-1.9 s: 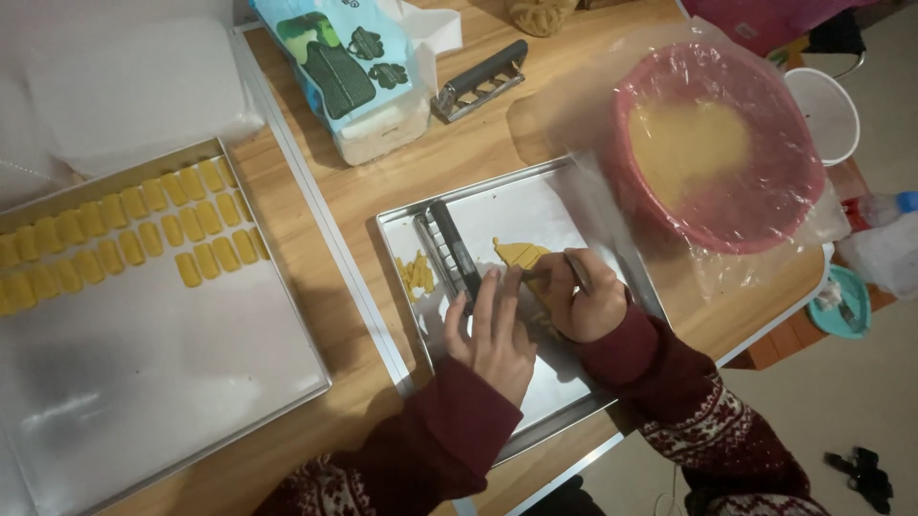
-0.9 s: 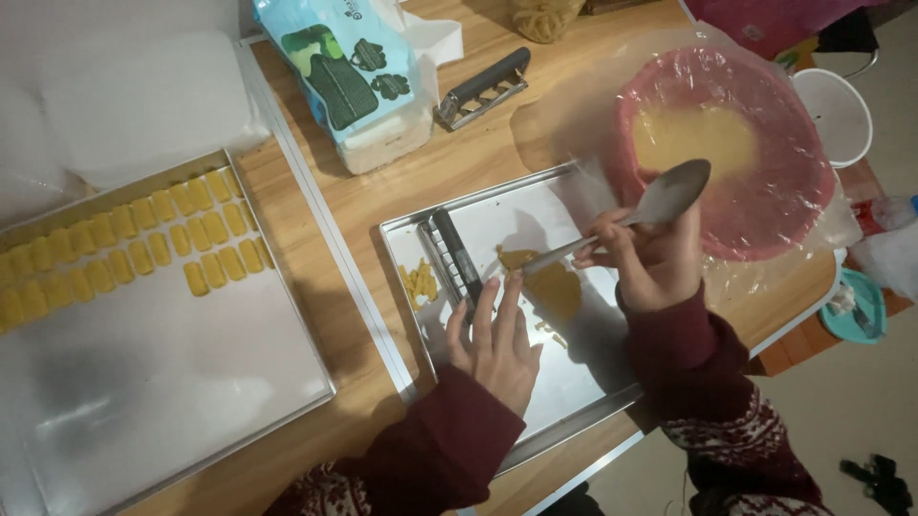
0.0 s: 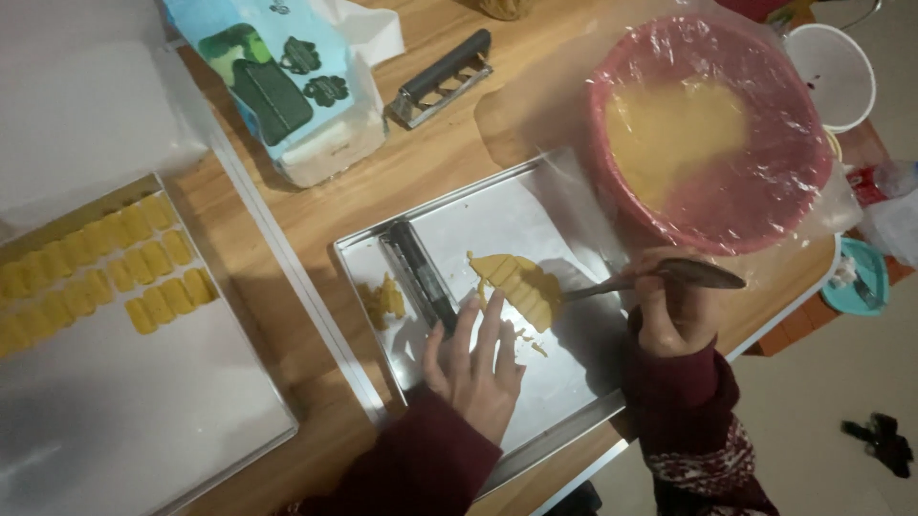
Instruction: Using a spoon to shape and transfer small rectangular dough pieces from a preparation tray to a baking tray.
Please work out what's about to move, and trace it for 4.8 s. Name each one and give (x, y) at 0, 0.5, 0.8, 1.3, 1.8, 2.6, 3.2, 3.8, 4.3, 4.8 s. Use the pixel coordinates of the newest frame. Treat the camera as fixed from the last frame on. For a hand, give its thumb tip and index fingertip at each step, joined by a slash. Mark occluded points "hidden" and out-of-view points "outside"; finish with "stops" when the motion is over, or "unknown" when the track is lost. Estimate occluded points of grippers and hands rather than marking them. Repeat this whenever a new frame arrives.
metal spoon: (648, 280) (636, 283) (628, 284) (631, 288) (629, 288) (622, 289) (622, 292) (620, 297) (613, 299) (608, 299)
left hand: (516, 357)/(505, 328) (516, 348)/(516, 354) (514, 346)/(519, 354) (508, 344)/(520, 352) (509, 347)/(519, 352) (504, 338)/(520, 351) (504, 337)/(519, 352) (487, 344)/(516, 352) (478, 353)/(515, 352) (480, 348)/(515, 354)
right hand: (652, 272)/(642, 267) (643, 275)/(633, 273) (633, 275)/(630, 271) (635, 280)/(626, 275) (633, 276)/(621, 278) (631, 278)/(622, 280) (626, 276)/(612, 284) (636, 287)/(608, 308) (639, 292)/(602, 306) (627, 292)/(595, 298)

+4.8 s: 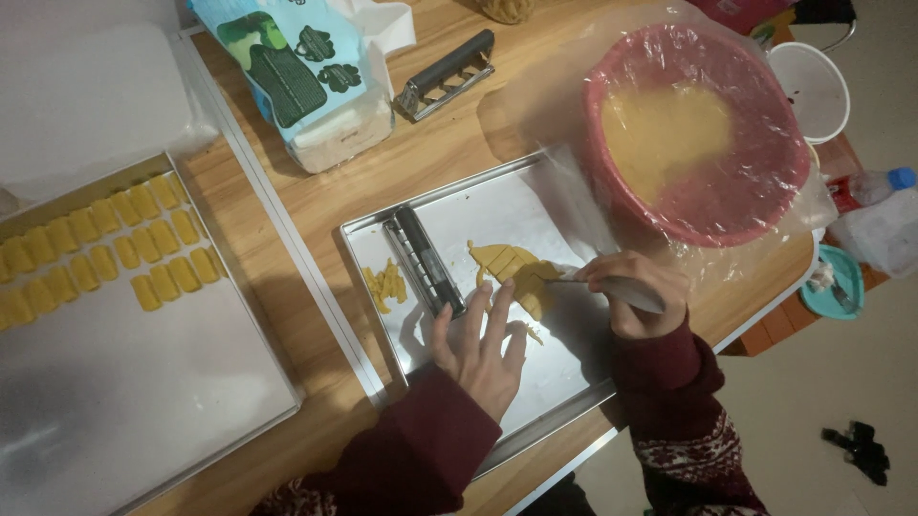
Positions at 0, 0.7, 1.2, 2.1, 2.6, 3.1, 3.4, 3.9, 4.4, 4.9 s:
metal spoon: (602, 284) (586, 267) (590, 265) (586, 269) (586, 270) (579, 263) (568, 255) (563, 235) stops
left hand: (478, 333)/(512, 337) (473, 343)/(509, 339) (482, 335)/(509, 339) (480, 336)/(513, 330) (499, 342)/(516, 304) (516, 355)/(520, 300) (515, 356)/(516, 300) (513, 357)/(515, 302) (504, 352)/(514, 304) (504, 351)/(513, 308)
right hand: (621, 277)/(590, 283) (600, 252)/(574, 270) (603, 248)/(581, 268) (604, 260)/(575, 275) (599, 260)/(572, 272) (590, 260)/(567, 266) (592, 237)/(558, 257) (580, 220)/(556, 236) (576, 230)/(554, 239) (578, 229)/(553, 244)

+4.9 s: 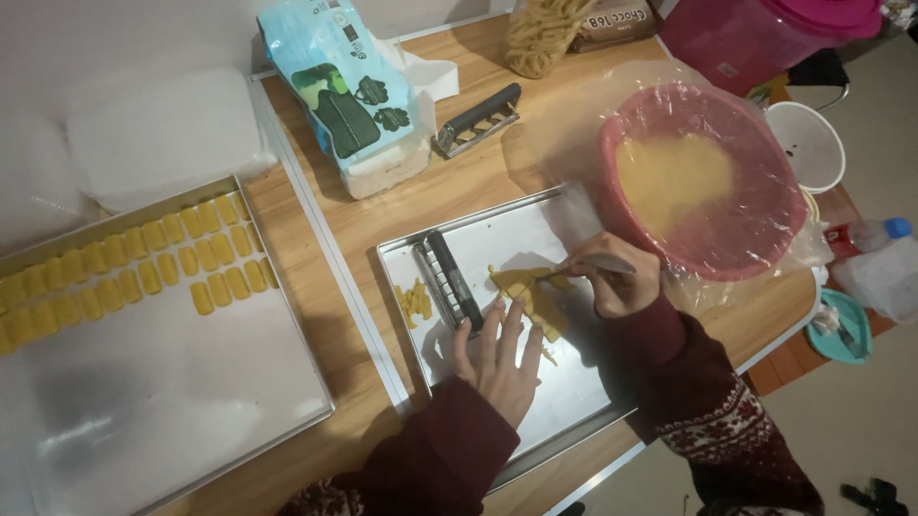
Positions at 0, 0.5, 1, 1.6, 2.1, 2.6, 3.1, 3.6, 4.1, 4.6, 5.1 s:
metal spoon: (579, 265) (580, 262) (574, 260) (581, 221) (579, 234) (563, 273) (544, 283) (544, 269) stops
long curved dough trimming: (532, 274) (535, 268) (533, 266) (537, 264) (531, 261) (522, 260) (522, 260) (507, 269) stops
left hand: (522, 371)/(533, 329) (524, 370)/(534, 330) (535, 375)/(521, 309) (509, 389)/(502, 353) (475, 386)/(489, 368) stops
right hand: (596, 256)/(573, 269) (596, 257)/(569, 262) (580, 259)/(561, 263) (567, 229)/(590, 212) (572, 232)/(553, 243) (543, 286)/(551, 268) (521, 296)/(545, 274) (537, 272)/(558, 251) (539, 269)/(558, 251) (527, 272)/(545, 258) (526, 272)/(528, 274)

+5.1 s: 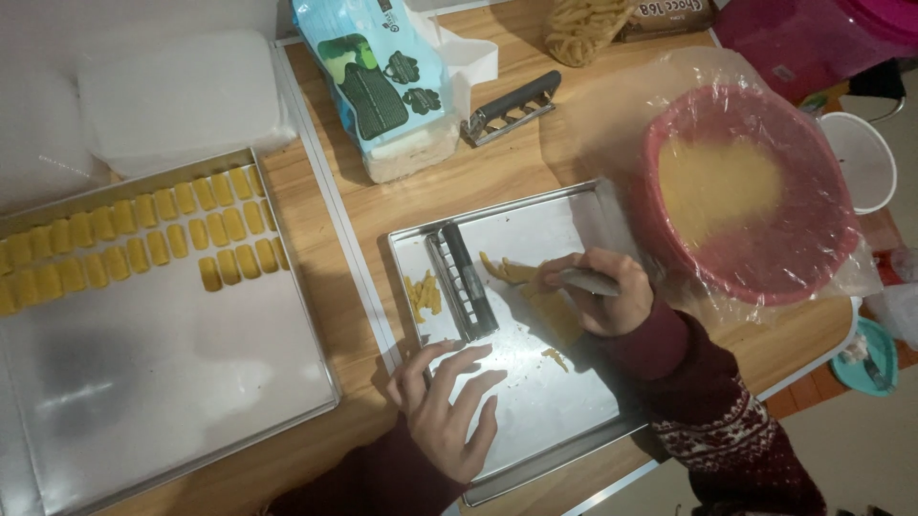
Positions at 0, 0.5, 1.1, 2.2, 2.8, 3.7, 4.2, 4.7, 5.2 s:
metal spoon: (565, 280) (572, 268) (592, 265) (579, 249) (581, 245) (693, 298) (673, 314) (664, 314) (657, 307)
long curved dough trimming: (526, 269) (528, 267) (533, 265) (535, 262) (536, 257) (544, 285) stops
small square metal tray: (529, 330) (529, 330) (529, 330) (529, 330) (529, 330) (530, 335) (518, 344) (503, 349) (504, 342)
left hand: (486, 393)/(502, 376) (485, 392)/(501, 377) (483, 395)/(501, 379) (486, 393)/(499, 381) (484, 392)/(500, 381) (418, 428)/(492, 374) (413, 418)/(473, 367) (453, 374)/(417, 350) (523, 387)/(540, 383)
right hand: (550, 277)/(553, 278) (561, 268)/(552, 277) (590, 264)/(599, 250) (583, 243)/(595, 233) (583, 239)/(599, 230) (675, 306)/(725, 277) (663, 313)/(647, 310) (653, 311)/(698, 301) (648, 303)/(692, 300)

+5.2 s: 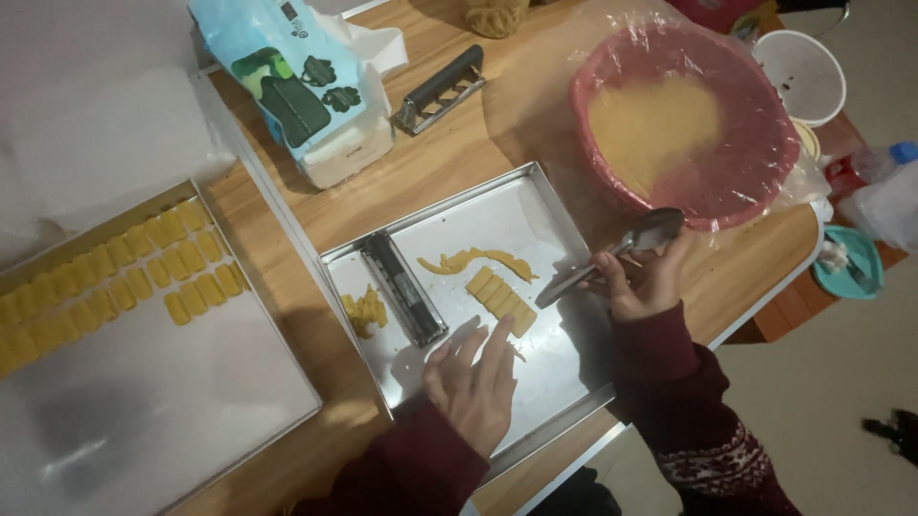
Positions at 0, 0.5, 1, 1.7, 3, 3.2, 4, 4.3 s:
metal spoon: (612, 255) (611, 256) (608, 259) (607, 260) (602, 265) (602, 266) (600, 267) (593, 269)
left hand: (495, 357)/(510, 350) (510, 379)/(507, 344) (485, 364)/(519, 352) (532, 386)/(514, 375) (514, 373)/(501, 350) (513, 376)/(498, 349) stops
right hand: (604, 253)/(643, 241) (601, 252)/(643, 234) (599, 255)/(638, 237) (598, 258)/(637, 241) (591, 261)/(642, 231) (591, 264)/(638, 232) (586, 266)/(625, 247) (582, 272)/(618, 254)

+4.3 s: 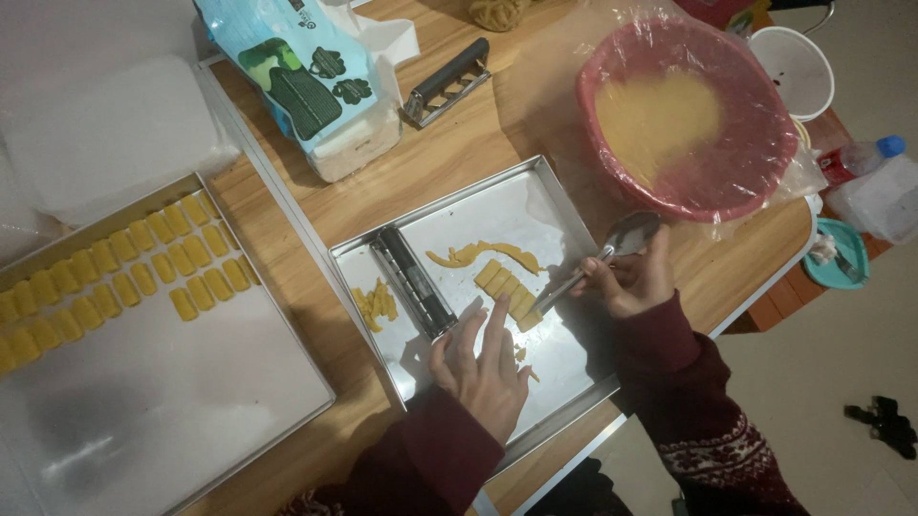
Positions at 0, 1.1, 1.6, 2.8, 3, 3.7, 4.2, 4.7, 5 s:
metal spoon: (601, 259) (595, 288) (589, 305) (588, 305) (585, 308) (595, 308) (600, 301) (594, 305) (586, 315)
small rectangular dough piece: (531, 320) (527, 347) (519, 352) (520, 353) (519, 354) (525, 350) (542, 367) (533, 364) (523, 365)
left hand: (522, 365)/(506, 336) (536, 355)/(517, 335) (527, 355)/(520, 347) (527, 352)/(515, 343) (527, 354)/(515, 347) (533, 364)/(516, 334) (545, 384)/(538, 343) (561, 392)/(542, 345) (534, 366)/(526, 352)
right hand: (589, 262)/(625, 244) (594, 287)/(617, 255) (583, 303)/(613, 277) (584, 298)/(609, 282) (580, 303)/(579, 305) (597, 294)/(603, 296) (594, 291)/(616, 279) (591, 298)/(613, 282) (580, 310)/(588, 300)

